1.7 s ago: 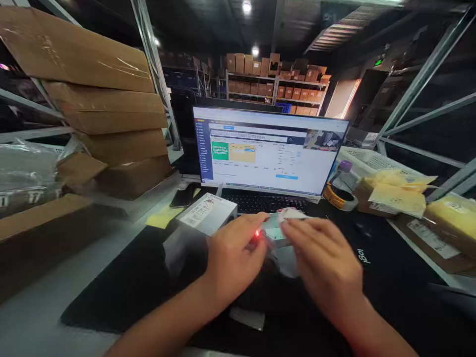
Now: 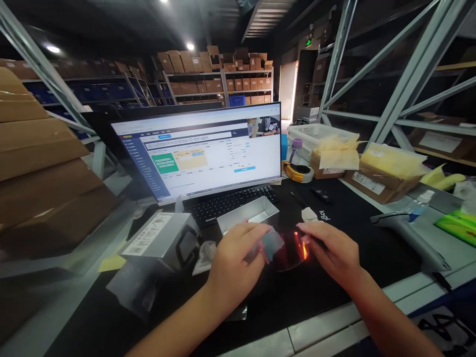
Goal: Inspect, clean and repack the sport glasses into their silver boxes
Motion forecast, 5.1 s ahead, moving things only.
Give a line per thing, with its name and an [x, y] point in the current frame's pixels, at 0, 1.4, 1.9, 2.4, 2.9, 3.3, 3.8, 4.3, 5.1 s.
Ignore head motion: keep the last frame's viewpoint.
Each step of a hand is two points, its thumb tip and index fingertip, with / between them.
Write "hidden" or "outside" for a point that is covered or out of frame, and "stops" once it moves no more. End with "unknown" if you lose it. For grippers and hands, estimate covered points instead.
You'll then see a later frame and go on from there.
pink-framed sport glasses: [285, 248] [317, 268] [309, 252] [297, 234] [286, 219] [283, 219] [286, 236] [287, 241] [284, 219]
small clear spray bottle: [421, 203] [421, 203] [421, 203] [421, 203] [417, 210] [412, 217] [314, 238] [313, 248] [437, 245]
left hand: [261, 242]/[274, 230] [279, 264]/[292, 259] [269, 259]/[277, 247] unknown
right hand: [307, 238]/[298, 229] [348, 249]/[336, 241] [342, 250]/[338, 247] [359, 197]/[360, 189] unknown

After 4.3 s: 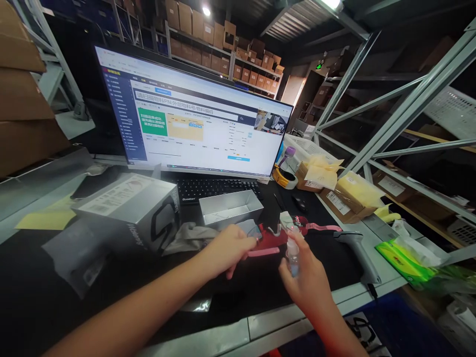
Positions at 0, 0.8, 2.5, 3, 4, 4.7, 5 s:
pink-framed sport glasses: [272, 236] [274, 215] [247, 205] [269, 223] [258, 244] [262, 257] [259, 257]
crumpled off-white wipe: [294, 228] [294, 228] [272, 210] [286, 219] [273, 242] [278, 229] [277, 236]
small clear spray bottle: [292, 248] [382, 262] [390, 249] stops
left hand: [256, 246]/[243, 256] [254, 228]/[241, 244] [249, 229]/[227, 243] [243, 243]/[226, 257] [260, 236]/[263, 255] [266, 247]/[265, 245] [266, 250]/[265, 247]
right hand: [288, 260]/[286, 234] [375, 249]/[415, 249] [254, 207]/[253, 213] [285, 210]/[284, 211] [278, 220]/[270, 216] [276, 247]/[261, 242] [272, 244]/[259, 252]

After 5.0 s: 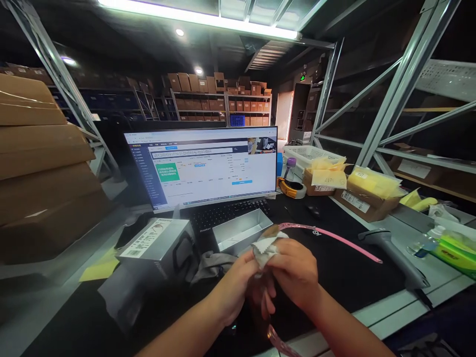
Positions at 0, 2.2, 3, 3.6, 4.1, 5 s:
pink-framed sport glasses: [264, 272] [242, 226] [232, 225] [239, 224] [240, 228] [237, 230]
crumpled off-white wipe: [268, 249] [298, 248] stops
white tissue: [448, 216] [367, 177] [224, 247] [233, 252] [234, 233] [227, 256]
left hand: [271, 264]/[273, 262] [224, 233]/[220, 226] [223, 236]/[221, 216] [226, 240]/[234, 222] [218, 237]/[229, 219] [220, 235]/[227, 219]
right hand: [271, 257]/[259, 267] [370, 177]/[371, 178] [234, 252]/[238, 231] [237, 249]/[243, 229] [262, 211]/[256, 209] [238, 245]/[239, 221]

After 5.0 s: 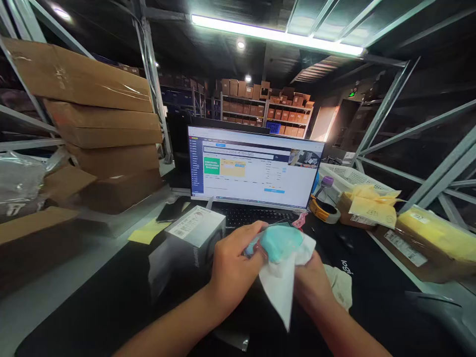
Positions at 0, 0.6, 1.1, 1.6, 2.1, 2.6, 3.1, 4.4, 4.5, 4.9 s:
pink-framed sport glasses: [277, 241] [289, 251] [286, 246] [284, 240] [287, 266] [278, 276] [277, 272] [290, 238] [290, 238] [301, 243]
white tissue: [283, 272] [303, 269] [303, 263] [319, 252] [332, 244] [306, 293] [289, 287] [294, 267] [294, 266] [328, 246]
left hand: [259, 241]/[269, 227] [264, 247]/[282, 232] [259, 243]/[275, 226] [255, 240]/[271, 225] [263, 251]/[288, 244] [271, 257]/[283, 255] [265, 249]/[277, 250] [275, 254]/[291, 244] [271, 257]/[293, 245] [270, 252]/[295, 251]
right hand: [279, 258]/[279, 232] [301, 248]/[285, 236] [302, 242]/[288, 223] unknown

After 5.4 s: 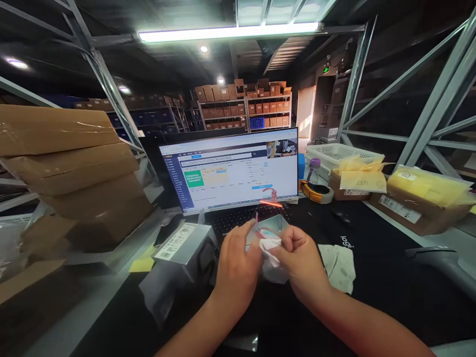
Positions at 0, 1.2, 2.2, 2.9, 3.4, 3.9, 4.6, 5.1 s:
pink-framed sport glasses: [265, 230] [274, 242] [272, 235] [268, 234] [269, 236] [272, 233] stops
white tissue: [271, 248] [298, 238] [290, 238] [281, 249] [274, 252] [291, 230] [285, 228] [287, 227]
left hand: [260, 246]/[261, 237] [261, 254]/[267, 253] [258, 250]/[266, 244] [259, 253]/[262, 258] [260, 255]/[261, 260] [254, 252]/[261, 255] stops
right hand: [265, 250]/[289, 254] [291, 220]/[302, 230] [281, 227]/[300, 231] [262, 247]/[268, 230] [255, 259]/[264, 242] [288, 217]/[286, 208] [282, 223]/[281, 212] [288, 219]/[286, 207]

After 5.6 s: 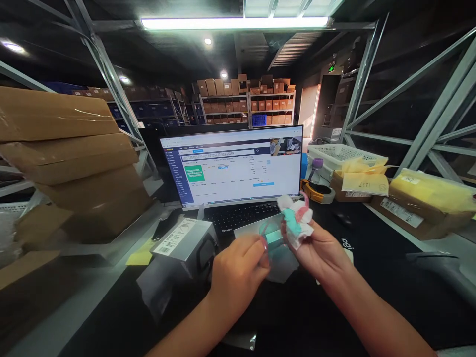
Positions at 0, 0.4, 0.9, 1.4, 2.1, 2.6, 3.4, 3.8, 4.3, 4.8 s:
pink-framed sport glasses: [281, 235] [270, 237] [270, 241] [270, 240] [269, 241] [262, 240] [257, 239] [260, 243] [277, 254] [269, 269]
white tissue: [296, 221] [279, 243] [280, 247] [280, 250] [284, 253] [280, 259] [262, 260] [269, 256] [300, 232] [281, 248]
left hand: [259, 251]/[265, 257] [256, 248]/[259, 253] [257, 249]/[259, 255] [258, 250]/[261, 255] [253, 251]/[256, 261] [256, 253]/[258, 257] [246, 248]/[251, 244] [265, 261]/[257, 238] [239, 249]/[246, 225] [248, 260]/[263, 246]
right hand: [295, 220]/[298, 210] [262, 254]/[266, 236] [263, 258]/[268, 238] [267, 256]/[273, 235] [268, 262]/[278, 252] [273, 265]/[272, 277] [256, 274]/[262, 280] [264, 265]/[271, 280] [294, 240]/[307, 239] [286, 264]/[286, 271]

